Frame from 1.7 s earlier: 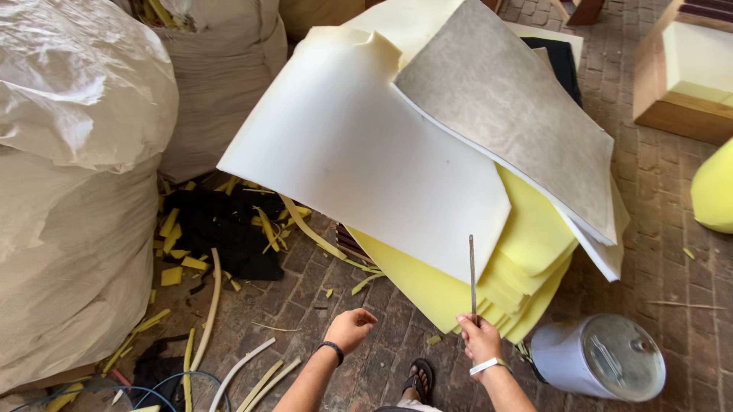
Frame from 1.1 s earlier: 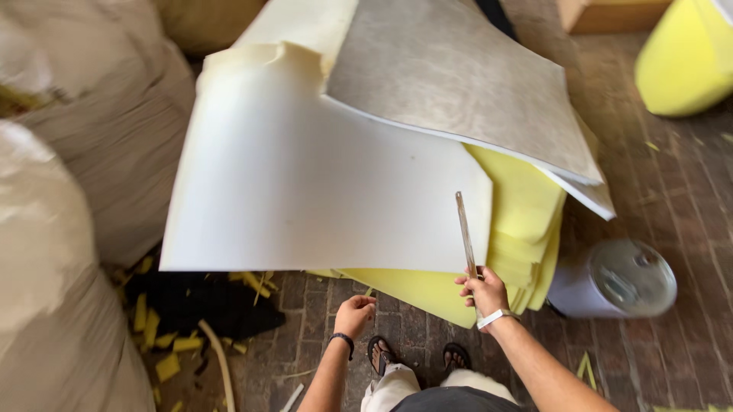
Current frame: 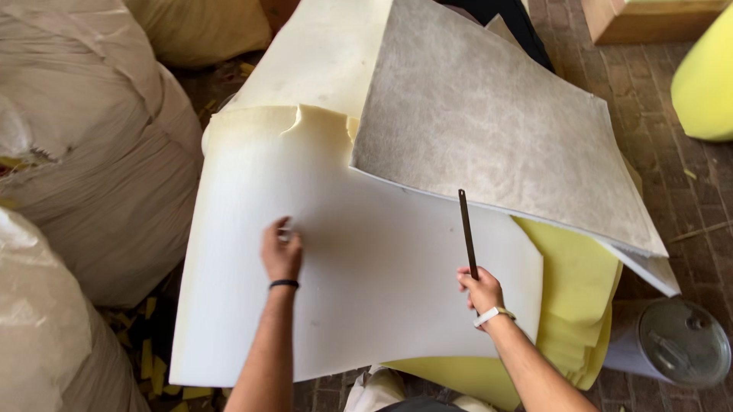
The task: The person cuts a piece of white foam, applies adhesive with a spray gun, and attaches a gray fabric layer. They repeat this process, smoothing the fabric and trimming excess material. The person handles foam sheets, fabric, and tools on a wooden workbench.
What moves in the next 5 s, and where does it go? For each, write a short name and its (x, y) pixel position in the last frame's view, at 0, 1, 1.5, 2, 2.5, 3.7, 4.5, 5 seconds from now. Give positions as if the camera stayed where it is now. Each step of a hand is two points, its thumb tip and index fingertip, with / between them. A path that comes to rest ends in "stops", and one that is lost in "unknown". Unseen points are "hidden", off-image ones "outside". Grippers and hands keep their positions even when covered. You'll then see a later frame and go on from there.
metal hacksaw blade: (468, 240) (533, 147) (526, 253) (531, 244) (519, 225) (523, 267) (507, 231) (500, 239)
large torn white foam sheet: (338, 257) (349, 221) (376, 194) (386, 174) (397, 169) (392, 164) (401, 153) (408, 143)
left hand: (294, 234)/(287, 223) (230, 206)/(178, 202) (456, 228)/(460, 207) (504, 181)/(505, 174) (525, 180)/(528, 175) (523, 229)/(522, 214) (535, 211)/(530, 208) (540, 210)/(536, 207)
right hand: (460, 277)/(459, 274) (533, 187)/(533, 183) (521, 276)/(522, 270) (519, 270)/(526, 267) (511, 253)/(517, 250) (498, 285)/(500, 280) (494, 230)/(485, 234) (491, 234)/(487, 236)

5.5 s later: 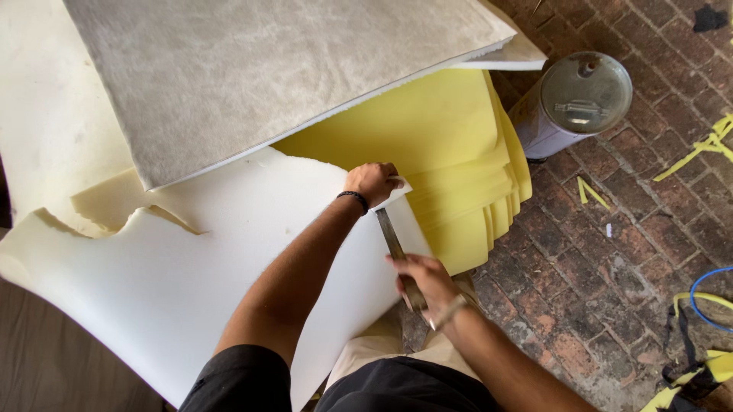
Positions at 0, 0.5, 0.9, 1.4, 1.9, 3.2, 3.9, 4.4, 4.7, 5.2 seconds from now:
metal hacksaw blade: (396, 254) (458, 249) (475, 189) (483, 200) (269, 307) outside outside outside outside outside
large torn white foam sheet: (212, 280) (212, 307) (212, 307) (212, 307) (212, 307) hidden hidden hidden hidden hidden
small white foam piece: (395, 192) (383, 177) (381, 172) (401, 158) (276, 363) outside outside outside outside outside
left hand: (401, 182)/(395, 178) (379, 155)/(378, 162) (366, 150)/(374, 153) (386, 150)/(393, 152) (261, 379)/(257, 369) outside outside outside outside outside
right hand: (392, 262)/(390, 267) (452, 279)/(445, 273) (436, 231)/(436, 213) (465, 241)/(466, 230) (287, 354)/(287, 347) outside outside outside outside outside

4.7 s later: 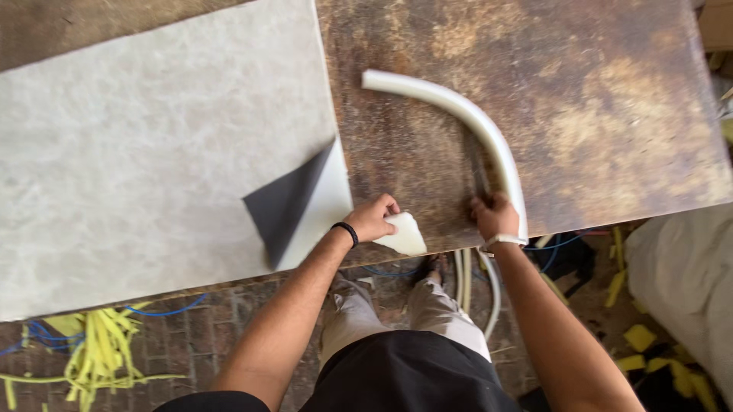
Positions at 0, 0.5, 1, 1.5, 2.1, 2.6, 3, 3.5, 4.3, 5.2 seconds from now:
metal hacksaw blade: (479, 177) (463, 183) (434, 202) (411, 175) (438, 216) (460, 227) (473, 179) (428, 196) (417, 199) (466, 161)
small white foam piece: (403, 233) (417, 190) (415, 190) (416, 195) (417, 191) (417, 190) (408, 200) (419, 200) (413, 201) (413, 221)
thin white foam offcut: hidden hidden hidden hidden hidden (438, 198) (447, 137) (454, 128) stops
long white foam strip: (475, 118) (588, 31) stops
left hand: (395, 226)/(395, 208) (424, 219)/(417, 202) (414, 194)/(404, 168) (416, 193)/(400, 169) (417, 193)/(401, 166) (417, 190)/(402, 163) (386, 189)/(375, 186) (423, 207)/(409, 183) (420, 209)/(404, 184) (405, 229)/(395, 210)
right hand: (475, 201)/(482, 196) (489, 220)/(480, 204) (453, 240)/(454, 228) (439, 220)/(433, 200) (461, 249)/(457, 228) (495, 255)/(487, 238) (491, 223)/(493, 204) (456, 239)/(451, 220) (445, 239)/(441, 220) (429, 230)/(430, 202)

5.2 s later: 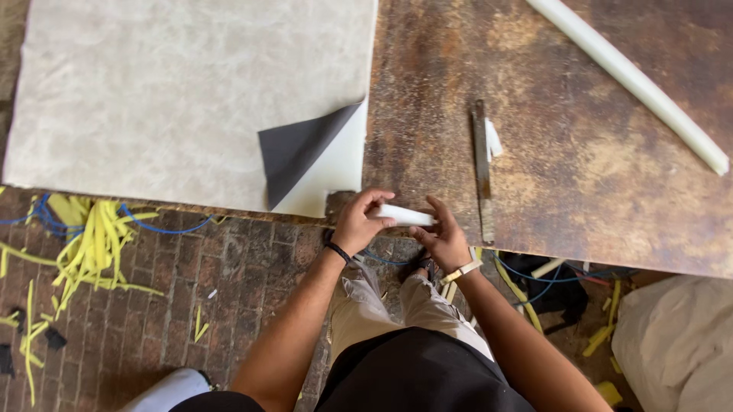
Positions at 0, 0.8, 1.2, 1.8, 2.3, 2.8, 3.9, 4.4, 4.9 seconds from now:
small white foam piece: (404, 215) (363, 214) (366, 216) (375, 214) (378, 214) (387, 215) (439, 199) (439, 199) (389, 217)
gray fabric sheet with dark backing: (189, 97) (189, 97) (189, 97) (189, 97) (189, 97) (189, 97) (189, 97) (189, 97) (152, 114)
left hand: (395, 221)/(392, 199) (325, 229)/(317, 211) (323, 228)/(315, 210) (324, 230)/(321, 207) (317, 230)/(317, 205) (315, 239)/(318, 207) (236, 256)/(229, 240) (190, 234)/(192, 221) (277, 210)/(272, 198)
right hand: (417, 229)/(428, 204) (344, 202)/(356, 195) (339, 198)/(352, 196) (355, 199)/(359, 196) (358, 205)/(363, 200) (340, 207)/(364, 200) (315, 209)/(332, 190) (341, 238)/(359, 232) (334, 233)/(350, 234)

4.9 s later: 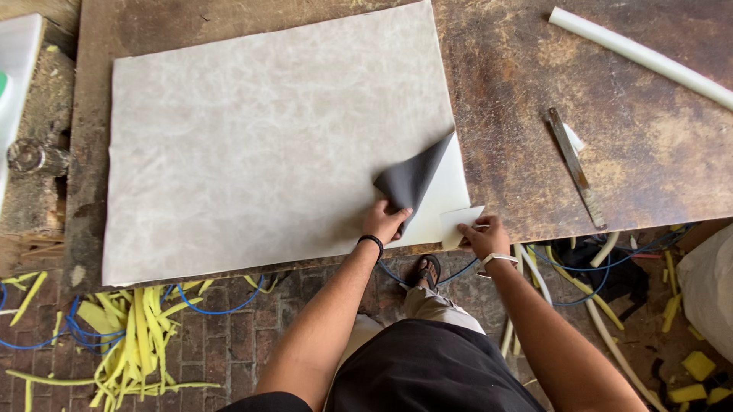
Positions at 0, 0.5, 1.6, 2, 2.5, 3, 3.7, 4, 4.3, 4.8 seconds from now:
small white foam piece: (459, 224) (468, 220) (491, 200) (491, 200) (491, 200) (491, 200) hidden hidden hidden hidden
gray fabric sheet with dark backing: (275, 149) (305, 134) (311, 135) (321, 132) (354, 138) (393, 131) (416, 119) stops
metal spray gun with blue hose: (35, 157) (35, 157) (35, 157) (35, 157) (35, 157) (35, 157) (35, 157) (35, 157) (81, 132) (70, 138)
left hand: (411, 211)/(394, 206) (439, 222)/(432, 200) (213, 228)/(186, 218) (158, 230)/(152, 233) (363, 200)/(361, 197) (344, 215)/(344, 213) (160, 218)/(152, 215) (119, 174)/(96, 170) (132, 140)/(77, 129) (117, 149)/(74, 138)
right hand: (464, 224)/(475, 224) (477, 221)/(475, 226) (335, 196)/(328, 182) (327, 179)/(327, 174) (349, 150)/(353, 145) (433, 150)/(456, 119) (237, 180)/(231, 158) (191, 199)/(201, 142) (191, 204)/(208, 146) (188, 198)/(207, 141)

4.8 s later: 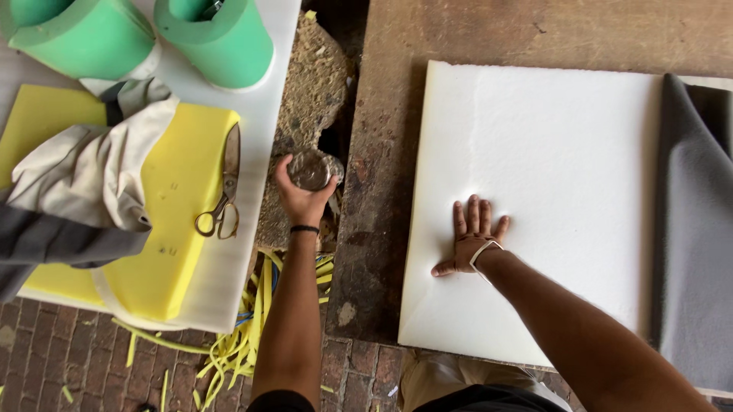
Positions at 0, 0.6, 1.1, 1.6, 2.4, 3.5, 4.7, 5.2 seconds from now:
metal spray gun with blue hose: (313, 171) (334, 155) hidden hidden outside outside outside outside
left hand: (338, 181)/(294, 158) (330, 176)/(279, 135) (282, 279)/(190, 214) (644, 315)/(533, 260) outside outside outside outside
right hand: (433, 275)/(459, 202) (431, 274)/(456, 200) (434, 272)/(457, 199) (574, 409)/(551, 296) outside (589, 142)/(588, 144) (666, 383)/(642, 356) outside

